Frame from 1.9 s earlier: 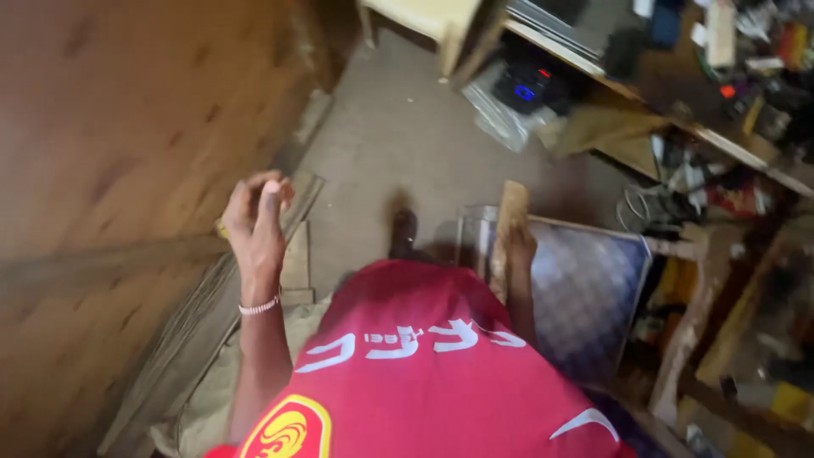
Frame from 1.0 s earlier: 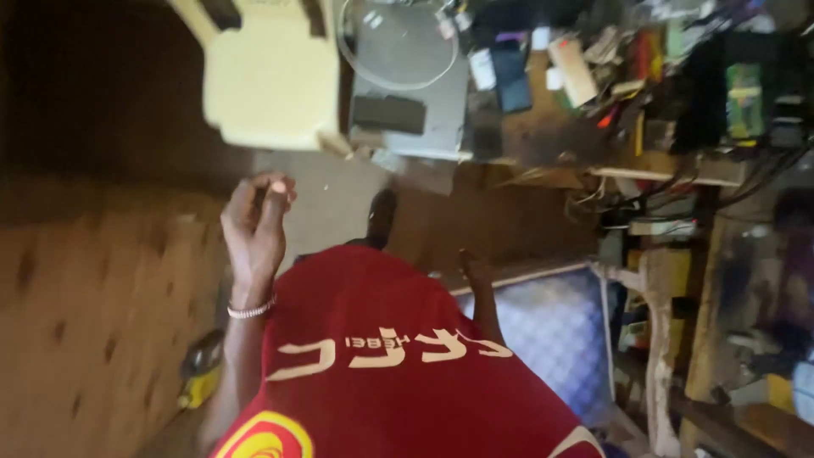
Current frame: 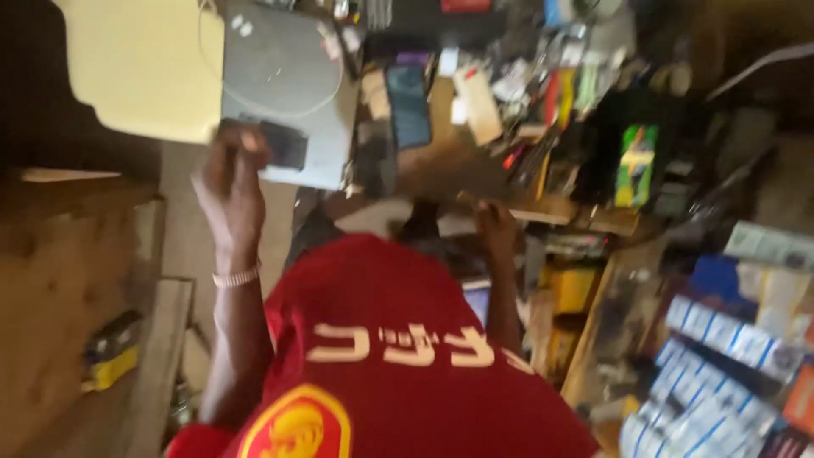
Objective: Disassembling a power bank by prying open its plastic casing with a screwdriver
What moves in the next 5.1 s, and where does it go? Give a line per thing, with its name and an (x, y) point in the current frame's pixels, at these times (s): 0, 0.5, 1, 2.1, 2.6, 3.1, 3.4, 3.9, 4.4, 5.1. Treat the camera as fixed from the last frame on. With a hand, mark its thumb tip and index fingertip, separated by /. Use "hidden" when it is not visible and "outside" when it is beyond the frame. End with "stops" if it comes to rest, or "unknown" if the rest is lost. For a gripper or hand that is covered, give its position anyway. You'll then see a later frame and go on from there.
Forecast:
smartphone with green wallpaper: (636, 165) (636, 165) (636, 165) (636, 165) (626, 191) (610, 228) (602, 251) (565, 283) (556, 301) (538, 303)
left hand: (248, 126)/(257, 132) (333, 269)/(331, 265) (310, 289)/(305, 286) (325, 337)/(314, 339) (322, 347)/(309, 346) stops
right hand: (481, 194)/(484, 191) (484, 203)/(482, 196) (461, 249)/(459, 246) (609, 182)/(655, 188) (598, 201)/(651, 209) (580, 236)/(619, 239) (584, 269)/(579, 242) (590, 304)/(550, 263) (578, 308)/(539, 284) (560, 308)/(518, 287)

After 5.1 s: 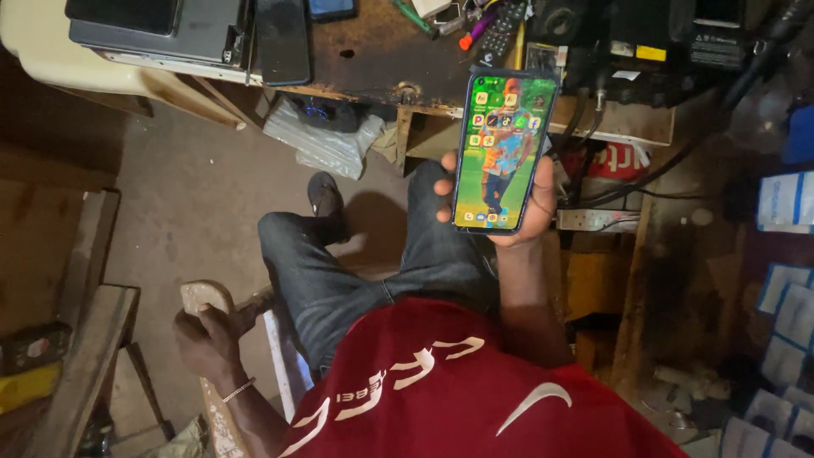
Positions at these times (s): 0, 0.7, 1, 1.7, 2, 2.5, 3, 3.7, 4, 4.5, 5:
smartphone with green wallpaper: (504, 153) (499, 157) (496, 161) (570, 103) (601, 134) (587, 138) (634, 47) (647, 16) outside outside outside
blue smartphone: (332, 8) (332, 8) (332, 8) (332, 8) (332, 8) (332, 8) (332, 8) (332, 8) (332, 8) (332, 8) outside
right hand: (548, 163)/(470, 138) (541, 171)/(460, 147) (540, 171)/(461, 146) (610, 125)/(534, 98) (654, 149)/(572, 116) (635, 154)/(554, 122) (686, 48)/(618, 29) (612, 75)/(663, 74) (615, 49)/(663, 40) (327, 67)/(336, 48) outside

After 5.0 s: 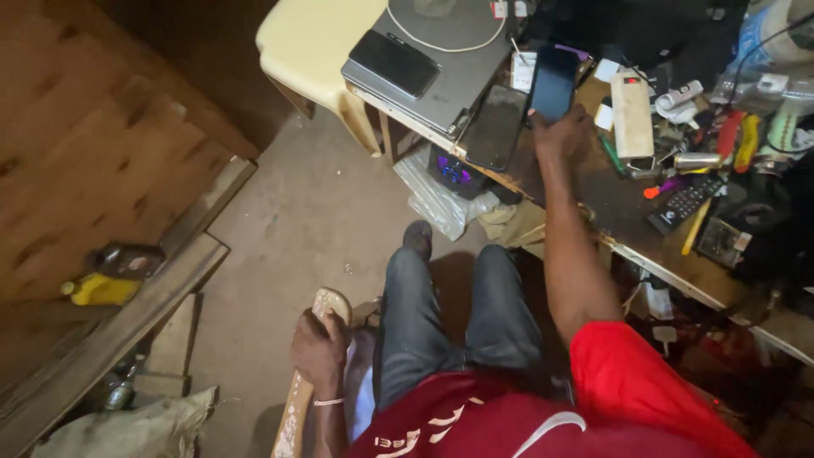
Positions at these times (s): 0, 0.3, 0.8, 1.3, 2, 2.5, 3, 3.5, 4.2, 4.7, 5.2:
white power bank: (632, 116) (632, 116) (632, 116) (632, 105) (628, 168) (455, 300) (434, 313) (465, 332) (427, 240) (455, 222) (447, 219)
left hand: (327, 312)/(316, 320) (329, 313)/(313, 313) (333, 312)/(324, 324) (330, 317)/(320, 326) (337, 313)/(325, 316) (343, 324)/(321, 315) (433, 326)/(420, 296) (453, 356)/(457, 326) (444, 228)/(436, 206) (464, 219)/(472, 227) (440, 198)/(473, 209)
right hand: (534, 109)/(573, 109) (542, 117)/(565, 118) (574, 138)/(581, 143) (617, 139)/(640, 132) (599, 205)/(599, 194) (471, 329)/(463, 314) (444, 344)/(448, 327) (476, 339)/(484, 323) (451, 281)/(444, 250) (462, 238)/(459, 225) (561, 230)/(567, 210)

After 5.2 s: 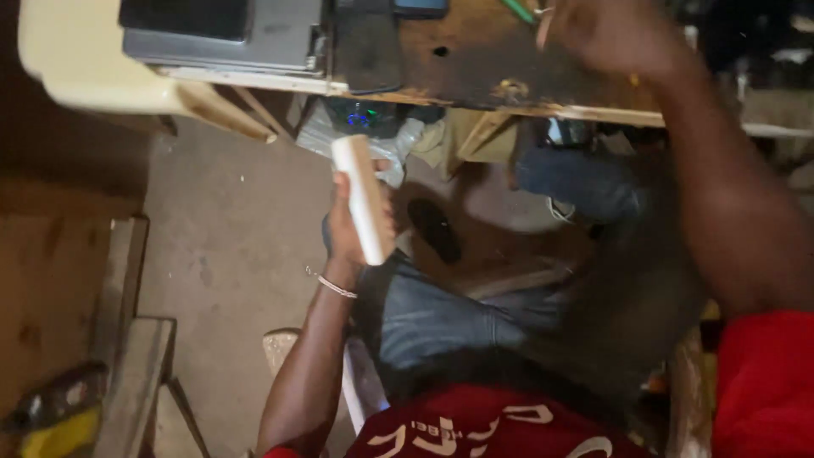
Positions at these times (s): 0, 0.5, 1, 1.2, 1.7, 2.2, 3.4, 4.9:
white power bank: (364, 200) (413, 182) (418, 199) (424, 202) (432, 207) (415, 201) (370, 185) (402, 194)
left hand: (343, 179)/(389, 170) (379, 163)/(431, 146) (395, 171)/(445, 168) (403, 172)/(453, 173) (414, 174)/(456, 182) (389, 171)/(441, 168) (324, 167)/(381, 152) (369, 163)/(431, 164)

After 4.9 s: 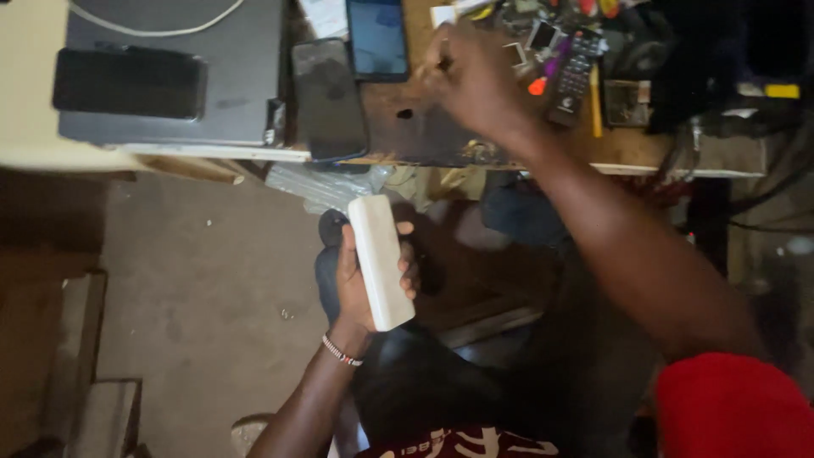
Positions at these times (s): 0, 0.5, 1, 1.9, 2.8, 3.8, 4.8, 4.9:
blue smartphone: (378, 33) (378, 33) (378, 33) (378, 33) (347, 26) (331, 43) (303, 52) (304, 44)
thin metal screwdriver: (444, 53) (389, 115) (363, 78) (400, 35) (385, 29) (370, 39) (346, 32) (330, 29)
right hand: (430, 67)/(434, 64) (397, 128)/(402, 124) (369, 89)/(378, 90) (391, 50)/(406, 59) (364, 43)/(386, 55) (349, 59)/(362, 57) (344, 49)/(340, 42) (324, 50)/(319, 48)

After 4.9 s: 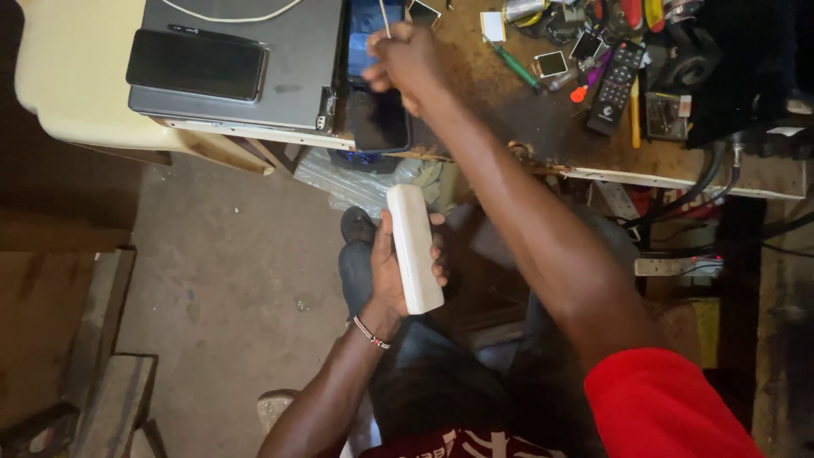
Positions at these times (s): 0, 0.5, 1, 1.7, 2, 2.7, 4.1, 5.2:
thin metal screwdriver: (387, 25) (377, 51) (379, 49) (368, 53) (397, 38) (441, 227) (424, 233) (433, 223)
left hand: (383, 214)/(441, 219) (382, 216)/(440, 219) (378, 215)/(436, 217) (382, 214)/(443, 220) (397, 219)/(448, 220) (424, 225)/(413, 198) (440, 235)/(420, 216) (415, 225)/(427, 198)
right hand: (378, 45)/(374, 43) (368, 28)/(355, 54) (373, 25)/(360, 49) (354, 26)/(344, 50) (387, 50)/(379, 67) (440, 247)/(432, 225) (445, 253)/(426, 221) (426, 264)/(425, 218)

